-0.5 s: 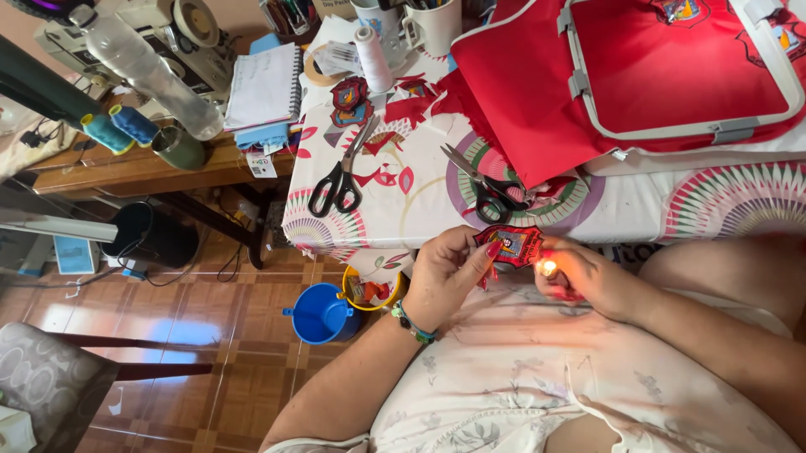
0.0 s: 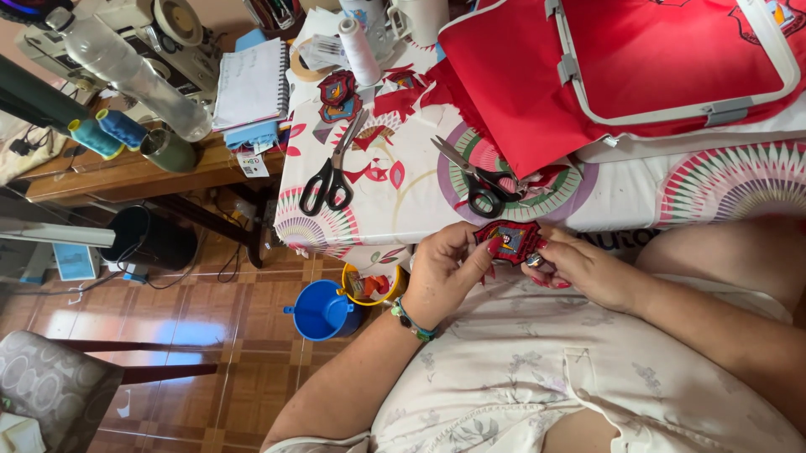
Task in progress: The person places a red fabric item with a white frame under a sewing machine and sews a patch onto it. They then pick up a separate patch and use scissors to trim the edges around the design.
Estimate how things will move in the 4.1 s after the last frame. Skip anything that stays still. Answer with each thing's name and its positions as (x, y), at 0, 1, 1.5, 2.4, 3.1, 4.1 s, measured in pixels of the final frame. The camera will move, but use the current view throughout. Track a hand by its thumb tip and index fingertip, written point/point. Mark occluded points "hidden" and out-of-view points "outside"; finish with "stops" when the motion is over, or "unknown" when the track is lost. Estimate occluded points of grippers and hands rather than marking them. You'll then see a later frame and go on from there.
red embroidered patch: (508, 240) (514, 245) (518, 253) (515, 242) (510, 249) (507, 247)
left hand: (499, 243)/(493, 255) (504, 249)/(496, 253) (513, 262)/(504, 255) (503, 249)/(498, 252) (496, 254)/(499, 245) (484, 251)/(486, 248)
right hand: (537, 243)/(526, 256) (537, 245)/(518, 248) (536, 245)/(520, 253) (538, 232)/(522, 243) (534, 246)/(529, 283) (534, 235)/(517, 271)

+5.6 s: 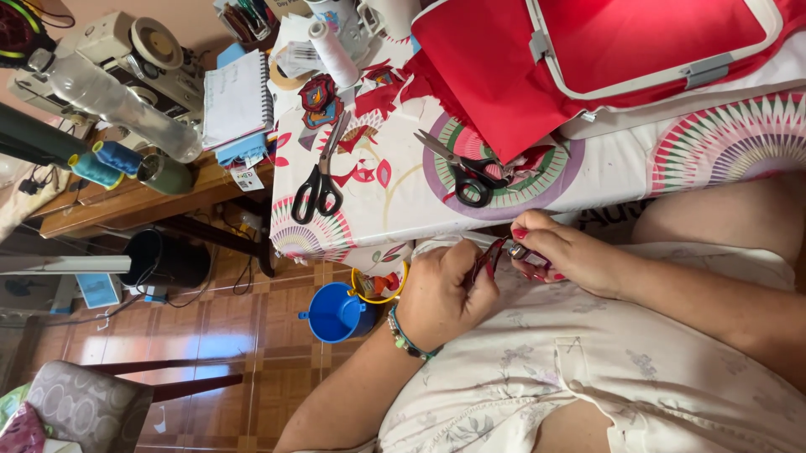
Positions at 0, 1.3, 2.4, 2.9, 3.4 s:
small lighter: (529, 257) (524, 259) (529, 251) (554, 227) (556, 232)
left hand: (489, 267)/(477, 273) (474, 251)/(473, 267) (474, 246)/(471, 264) (465, 244)/(464, 262) (475, 251)/(479, 264)
right hand: (522, 234)/(509, 244) (518, 237)/(509, 245) (524, 222)/(512, 233) (531, 237)/(525, 232) (521, 246)/(517, 240)

